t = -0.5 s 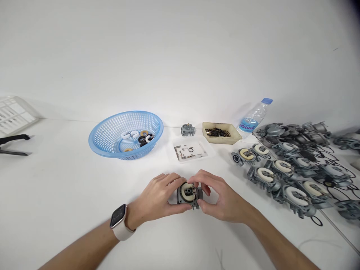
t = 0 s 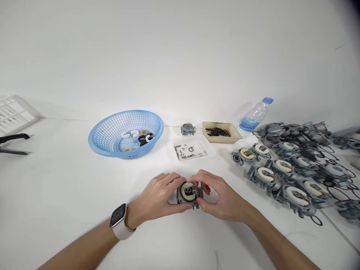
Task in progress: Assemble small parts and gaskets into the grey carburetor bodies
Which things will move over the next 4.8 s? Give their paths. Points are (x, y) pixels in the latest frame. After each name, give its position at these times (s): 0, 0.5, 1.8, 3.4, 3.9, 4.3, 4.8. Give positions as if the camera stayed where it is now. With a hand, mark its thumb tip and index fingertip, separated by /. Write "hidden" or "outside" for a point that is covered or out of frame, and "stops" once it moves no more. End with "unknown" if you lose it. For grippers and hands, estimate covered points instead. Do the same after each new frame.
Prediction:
grey carburetor body with cream float: (188, 193) (188, 193) (189, 194) outside hidden hidden hidden
grey carburetor body: hidden (53, 164) (53, 164) (53, 164) (74, 172) (89, 177) (185, 200)
left hand: (191, 206)/(188, 184) (190, 206)/(188, 184) (174, 190)/(180, 171) unknown
right hand: (201, 199)/(186, 183) (201, 198)/(186, 183) (190, 207)/(181, 182) outside unknown

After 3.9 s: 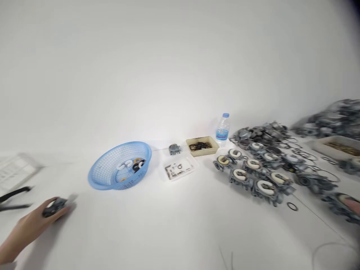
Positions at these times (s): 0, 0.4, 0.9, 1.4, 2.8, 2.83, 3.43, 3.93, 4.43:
grey carburetor body: (78, 209) (90, 211) (173, 213) (176, 213) (172, 202) (171, 202) (170, 206) (176, 206) (177, 205)
white plastic horseshoe float: (129, 163) (129, 163) (129, 163) (129, 163) (114, 164) (115, 164) (177, 200) (179, 203) (180, 203)

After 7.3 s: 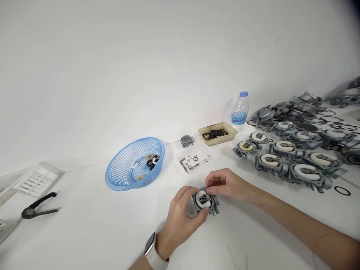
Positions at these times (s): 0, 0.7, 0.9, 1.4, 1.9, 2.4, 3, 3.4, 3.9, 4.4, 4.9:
right hand: (206, 191)/(207, 190) (209, 190)/(206, 184) (208, 191)/(205, 185) (208, 190)/(205, 184) (210, 194)/(208, 189) (208, 194)/(208, 191) (213, 206)/(204, 190) (211, 203)/(206, 194) (215, 199)/(203, 189) (217, 209)/(200, 196) (217, 206)/(200, 192)

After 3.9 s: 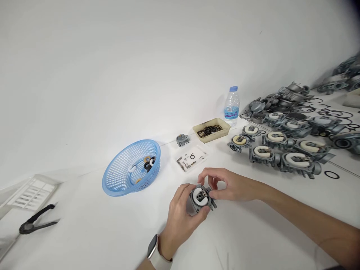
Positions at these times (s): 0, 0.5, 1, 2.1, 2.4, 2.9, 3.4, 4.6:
right hand: (212, 195)/(200, 186) (215, 205)/(197, 193) (215, 202)/(197, 189) (214, 200)/(196, 186) (214, 202)/(196, 188) (213, 200)/(196, 186) (214, 197)/(196, 187) (214, 202)/(198, 193)

